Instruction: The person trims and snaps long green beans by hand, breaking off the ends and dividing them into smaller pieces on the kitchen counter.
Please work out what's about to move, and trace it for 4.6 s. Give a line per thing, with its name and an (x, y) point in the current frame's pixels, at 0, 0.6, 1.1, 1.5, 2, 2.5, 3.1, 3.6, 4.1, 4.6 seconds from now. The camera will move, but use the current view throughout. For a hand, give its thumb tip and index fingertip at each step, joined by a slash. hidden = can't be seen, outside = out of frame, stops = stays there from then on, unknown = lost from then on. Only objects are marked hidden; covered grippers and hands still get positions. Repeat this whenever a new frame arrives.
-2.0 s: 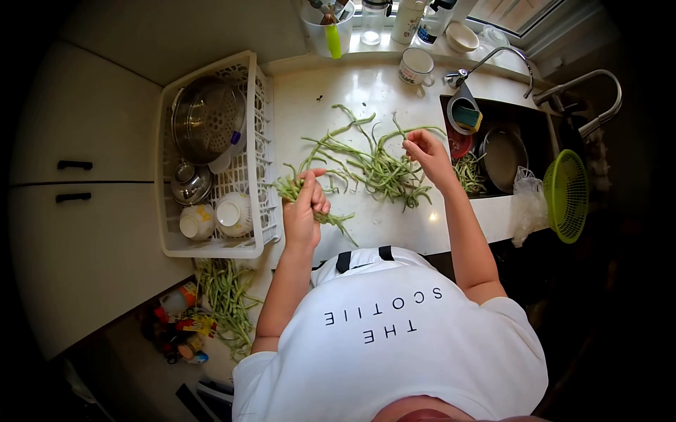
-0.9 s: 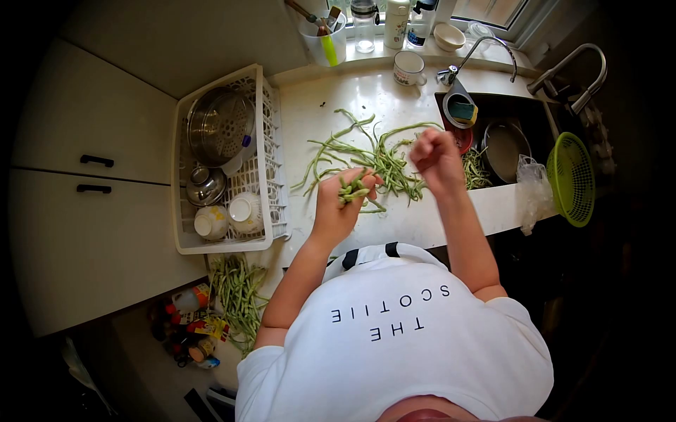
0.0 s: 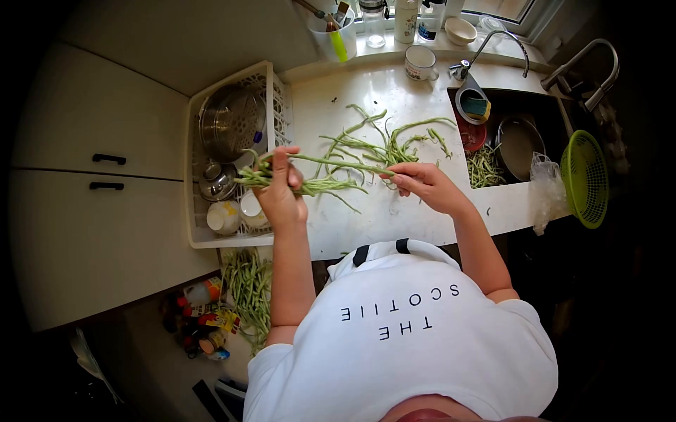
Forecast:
thick bunch of long green beans: (290, 185) (267, 185) (272, 184) (283, 185) (280, 189) (176, 331) (237, 289) hidden hidden hidden
slender long green bean: (343, 164) (341, 156) (347, 146) (361, 125) (410, 172) (393, 189) (389, 195) (343, 214) (352, 207) (334, 236)
left hand: (282, 151)/(290, 153) (243, 159)/(248, 143) (260, 154)/(270, 138) (249, 156)/(262, 132) (249, 166)/(259, 140) (179, 315)/(189, 306) (246, 271)/(220, 274) (348, 221)/(354, 215) (351, 210)/(350, 214) (312, 200)/(324, 197)
right hand: (395, 179)/(383, 177) (422, 177)/(409, 171) (440, 160)/(434, 162) (459, 151)/(450, 143) (430, 153)/(420, 151) (406, 144)/(399, 148) (391, 159)/(386, 167) (349, 216)/(343, 211) (359, 203)/(354, 212) (342, 191)/(342, 184)

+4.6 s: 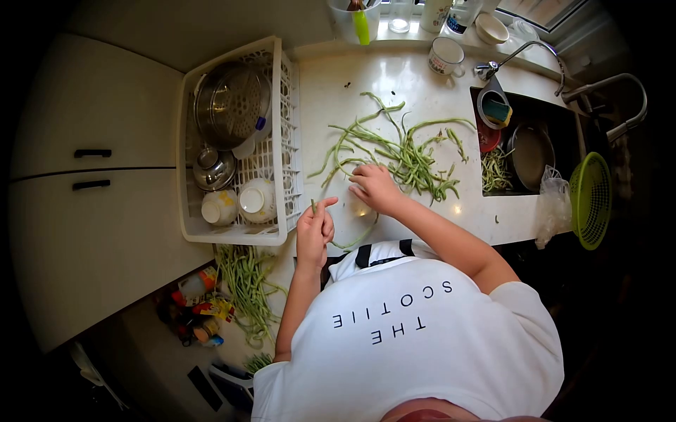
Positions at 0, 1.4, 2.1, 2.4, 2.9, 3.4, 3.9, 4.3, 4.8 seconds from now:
slender long green bean: (344, 245) (372, 256) (384, 228) (352, 215) (362, 223) (330, 221) (356, 189) (376, 192) (357, 220)
thick pale long green bean: (433, 122) (433, 122) (433, 122) (433, 122) (433, 122) (433, 122) (408, 138) (389, 165) (368, 167)
left hand: (322, 204)/(335, 201) (394, 201)/(399, 197) (337, 165)/(350, 163) (289, 164)/(302, 159) (295, 211)/(308, 202) (296, 189)/(306, 163) (377, 178)/(379, 153) (395, 184)/(395, 176) (325, 164)/(334, 156)
right hand: (353, 191)/(352, 182) (403, 201)/(407, 198) (452, 193)/(438, 174) (416, 221)/(396, 217) (433, 178)/(428, 183) (468, 145)/(473, 133) (428, 152)/(434, 144) (414, 183)/(410, 173) (390, 198)/(377, 193)

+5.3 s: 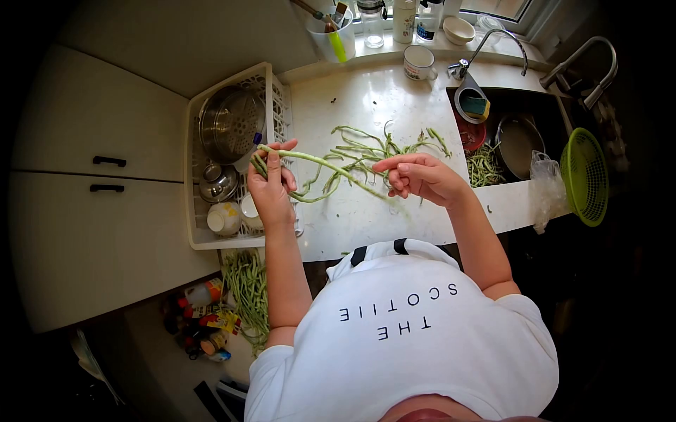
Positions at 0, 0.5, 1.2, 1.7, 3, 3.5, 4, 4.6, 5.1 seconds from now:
slender long green bean: (302, 198) (307, 193) (303, 193) (288, 191) (306, 178) hidden hidden hidden hidden
thick pale long green bean: (338, 169) (340, 178) (346, 175) (317, 163) (317, 174) (322, 186) hidden hidden hidden
small bunch of green beans: hidden hidden hidden hidden hidden hidden (281, 195) (281, 207) (303, 201)
left hand: (271, 150)/(278, 147) (278, 149)/(284, 144) (269, 151)/(275, 149) (245, 161)/(249, 155) (272, 159)/(278, 149) (288, 168)/(299, 160) (248, 173)/(263, 181) (256, 182)/(266, 178) (286, 171)/(299, 169)
right hand: (401, 168)/(377, 170) (360, 198)/(348, 189) (389, 198)/(357, 188) (395, 181)/(378, 178) (431, 161)/(424, 157) (342, 208)/(346, 201) (396, 178)/(387, 158) (423, 168)/(433, 147) (384, 164)/(383, 159)

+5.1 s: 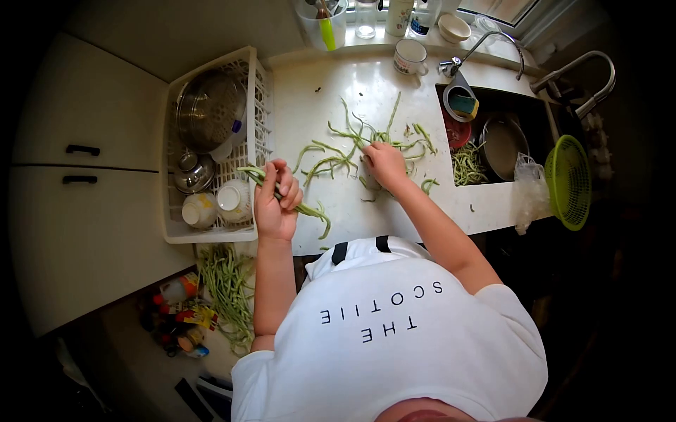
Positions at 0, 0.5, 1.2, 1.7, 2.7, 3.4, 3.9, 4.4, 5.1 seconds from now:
small bunch of green beans: (285, 196) (290, 198) (325, 171) (357, 193) (307, 189) (301, 189) (288, 194) (293, 189) (283, 192)
long green bean: (365, 151) (371, 142) (356, 166) (367, 185) (343, 185) (344, 175) (344, 176) (333, 185) (323, 185)
left hand: (267, 164)/(282, 162) (283, 171)/(296, 172) (354, 168)/(354, 165) (366, 195)/(358, 193) (303, 154)/(312, 156) (312, 161)/(317, 159) (321, 169)/(314, 167) (286, 160)/(299, 163) (285, 162)/(294, 161)
right hand: (369, 158)/(367, 153) (378, 141)/(377, 135) (369, 179)/(373, 174) (373, 197)/(377, 196) (375, 201)/(359, 193) (376, 190)/(357, 199) (366, 192)/(357, 196) (364, 206)/(365, 211) (353, 205)/(338, 213)

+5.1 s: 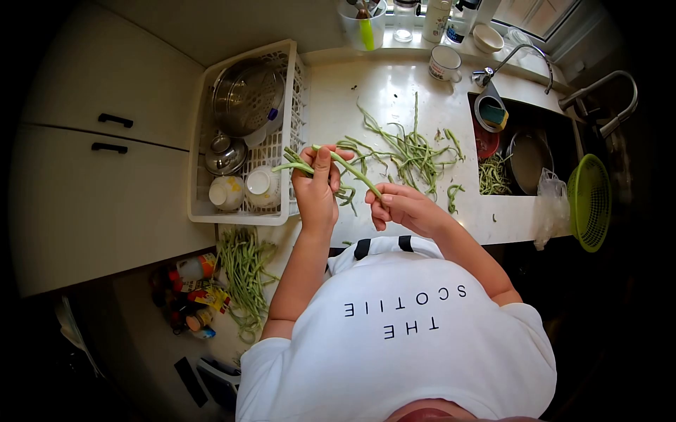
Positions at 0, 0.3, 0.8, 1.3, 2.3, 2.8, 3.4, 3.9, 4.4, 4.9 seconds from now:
small bunch of green beans: (317, 177) (310, 186) (341, 184) (286, 188) (239, 418) (254, 396) outside (207, 363) (258, 262) (290, 205)
long green bean: (357, 174) (356, 180) (390, 169) (300, 177) hidden hidden hidden hidden hidden hidden
thin dark green bean piece: hidden hidden hidden (547, 153) (362, 132) (294, 196) (289, 222) (350, 213) (383, 194) (341, 210)
left hand: (322, 148)/(331, 149) (321, 160)/(327, 161) (347, 158)/(351, 165) (261, 160)/(275, 160) (235, 413)/(235, 417) (254, 391)/(252, 393) outside (184, 370)/(190, 370) (226, 247)/(238, 244) (257, 186)/(267, 175)
right hand: (383, 197)/(368, 203) (382, 199)/(378, 212) (432, 177)/(422, 191) (538, 167)/(530, 174) (385, 130)/(381, 126) (332, 201)/(324, 186) (311, 225)/(304, 215) (381, 223)/(375, 215) (406, 223)/(397, 201) (333, 225)/(329, 226)

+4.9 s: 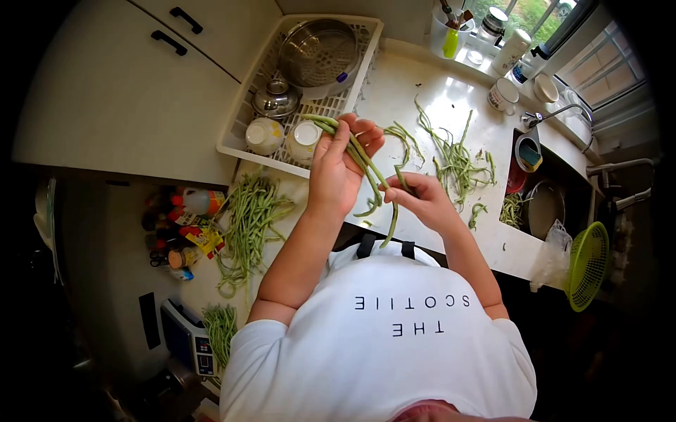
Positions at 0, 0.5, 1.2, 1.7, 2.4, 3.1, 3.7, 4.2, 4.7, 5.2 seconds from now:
small bunch of green beans: (359, 156) (334, 143) (381, 164) (382, 165) (376, 156) (372, 155) (375, 155) (414, 144) (399, 140) (376, 131)
thin dark green bean piece: (401, 179) (407, 160) (407, 162) (418, 177) (406, 167) (397, 165) (398, 171) hidden hidden hidden
short thin green bean: hidden hidden hidden hidden hidden hidden (460, 171) (435, 146) (429, 152) (395, 131)
left hand: (339, 123)/(352, 118) (333, 115)/(345, 110) (383, 131)/(392, 142) (364, 119)/(377, 122) (374, 118)/(384, 121) (368, 117)/(378, 120) (379, 121)/(390, 125) (429, 122)/(438, 133) (402, 114)/(412, 122) (356, 99)/(370, 108)
right hand: (390, 190)/(382, 192) (414, 141)/(389, 142) (423, 190)/(417, 181) (475, 200)/(477, 197) (455, 174)/(459, 156) (480, 190)/(481, 185) (463, 178)/(464, 172) (441, 167)/(436, 165) (458, 192)/(453, 194) (506, 196)/(506, 194)

